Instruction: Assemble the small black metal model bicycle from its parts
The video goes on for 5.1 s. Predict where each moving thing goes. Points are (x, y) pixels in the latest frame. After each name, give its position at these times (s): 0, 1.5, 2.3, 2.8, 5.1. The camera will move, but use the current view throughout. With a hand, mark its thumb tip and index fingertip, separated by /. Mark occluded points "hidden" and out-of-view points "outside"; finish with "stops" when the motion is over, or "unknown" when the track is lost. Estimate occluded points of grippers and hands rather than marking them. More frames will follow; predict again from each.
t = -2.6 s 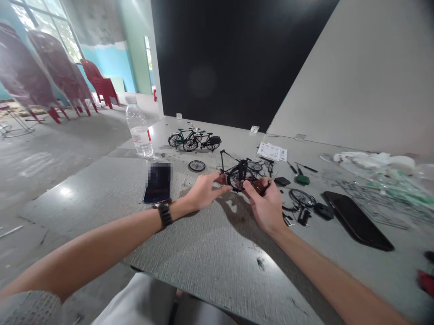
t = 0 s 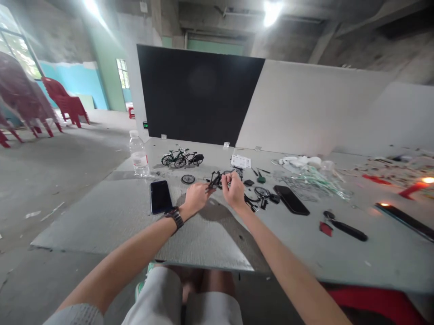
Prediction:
partly assembled black model bicycle: (216, 181) (224, 185) (219, 185) (218, 190) (196, 183)
left hand: (213, 190)/(210, 190) (212, 191)/(217, 183) (214, 195)/(209, 173) (213, 201)/(210, 178) (203, 180)/(200, 183)
right hand: (224, 177)/(228, 184) (230, 188)/(240, 191) unknown

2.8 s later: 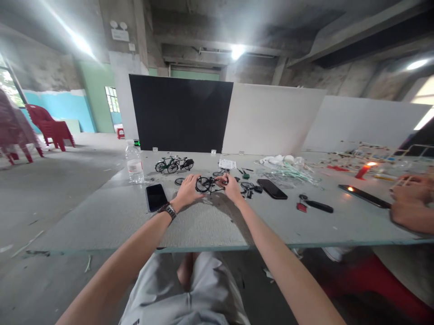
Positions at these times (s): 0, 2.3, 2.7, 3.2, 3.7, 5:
partly assembled black model bicycle: (209, 184) (189, 179) stops
left hand: (206, 195)/(202, 175) (195, 174)/(193, 179) (197, 177)/(193, 181) (191, 169)/(191, 178) (197, 175)/(193, 180) (196, 176)/(192, 176)
right hand: (217, 180)/(226, 181) (225, 186)/(223, 184) (215, 183)/(212, 181) (201, 181)/(200, 184) (203, 182)/(200, 183) (196, 171)/(194, 174)

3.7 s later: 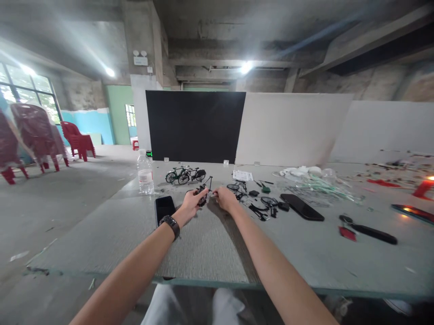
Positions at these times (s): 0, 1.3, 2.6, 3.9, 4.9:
right hand: (215, 195)/(212, 197) (209, 184)/(206, 187) stops

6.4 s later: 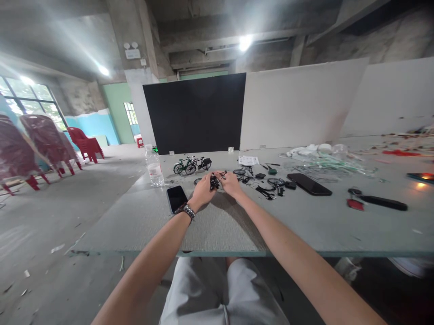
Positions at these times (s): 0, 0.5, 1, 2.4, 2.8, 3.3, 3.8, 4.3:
partly assembled black model bicycle: (214, 182) (214, 183) (209, 178) stops
left hand: (214, 188)/(214, 172) (215, 188)/(213, 171) (211, 185)/(207, 168) (210, 184)/(203, 173) (213, 186)/(206, 172) (214, 187)/(208, 173) (214, 180)/(202, 171) (217, 183)/(206, 171)
right hand: (213, 171)/(211, 175) (213, 171)/(210, 174) (215, 171)/(213, 173) (211, 173)/(210, 179) (211, 173)/(213, 182) (207, 181)/(210, 184) (215, 174)/(211, 174) (214, 174)/(213, 176)

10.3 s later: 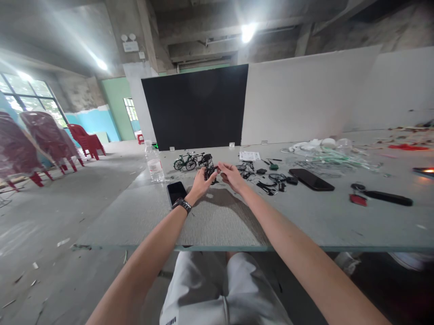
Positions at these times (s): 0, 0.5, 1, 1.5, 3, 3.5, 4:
right hand: (218, 162)/(216, 170) (216, 163)/(221, 172) (213, 168)/(221, 177) (216, 164)/(215, 168) (247, 154)/(249, 159) (242, 175)/(243, 171) (236, 179)/(236, 175)

